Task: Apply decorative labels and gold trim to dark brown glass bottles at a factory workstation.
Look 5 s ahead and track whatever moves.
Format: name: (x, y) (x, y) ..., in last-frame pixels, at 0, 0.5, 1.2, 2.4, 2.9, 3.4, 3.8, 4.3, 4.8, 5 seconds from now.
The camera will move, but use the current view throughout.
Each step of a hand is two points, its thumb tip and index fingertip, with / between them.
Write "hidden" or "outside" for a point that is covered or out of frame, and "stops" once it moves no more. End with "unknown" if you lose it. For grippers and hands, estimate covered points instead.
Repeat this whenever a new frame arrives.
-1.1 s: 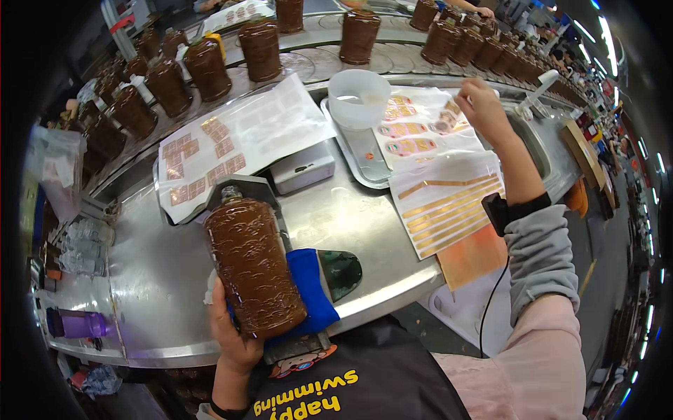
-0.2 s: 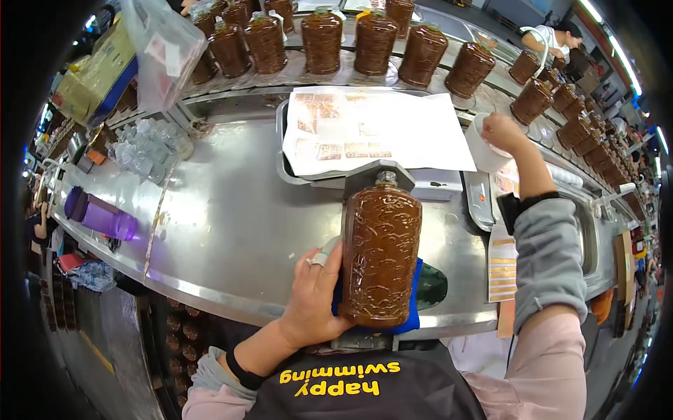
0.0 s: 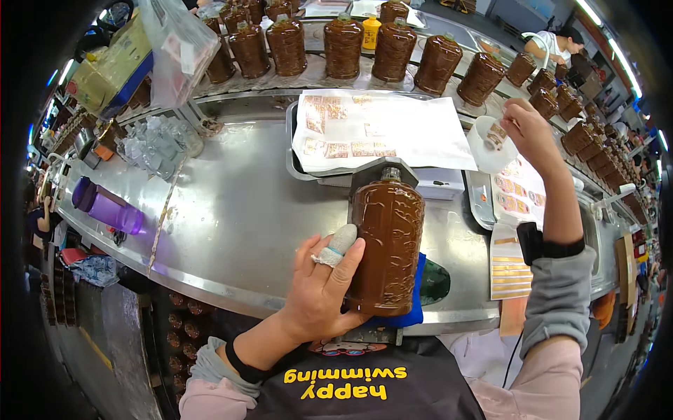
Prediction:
gold character decal label: (494, 138) (474, 233) (393, 238) stops
small red tool: hidden (548, 211) (434, 193) (426, 191) (428, 191) (437, 229) (443, 260) (427, 271) (429, 270) (431, 265)
left hand: (372, 304)/(355, 235) (377, 296)/(350, 226) (387, 261)/(346, 197) (386, 261)/(346, 199) (387, 260)/(346, 199) (389, 259)/(348, 199) (380, 254)/(344, 196) (383, 264)/(342, 194) (387, 264)/(345, 196) (371, 242)/(344, 194)
right hand: (504, 124)/(509, 122) (517, 201)/(530, 201) (404, 196)/(415, 194) (397, 192)/(413, 190) (397, 190)/(413, 190) (425, 174)/(424, 165) (411, 286)/(419, 243) (397, 297)/(397, 257) (397, 297)/(401, 256) (398, 296)/(403, 251)

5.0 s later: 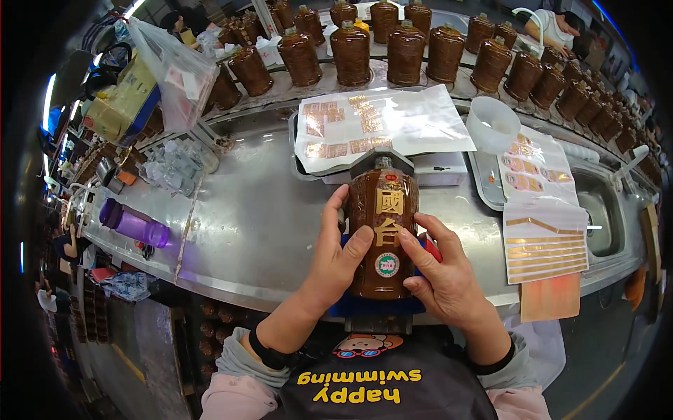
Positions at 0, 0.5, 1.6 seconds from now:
small red tool: (432, 249) (432, 231) (432, 228)
left hand: (369, 230)/(346, 190) (371, 194)/(361, 172) (368, 186)/(367, 173)
right hand: (402, 282)/(401, 236) (400, 263)/(402, 213) (397, 262)/(403, 209)

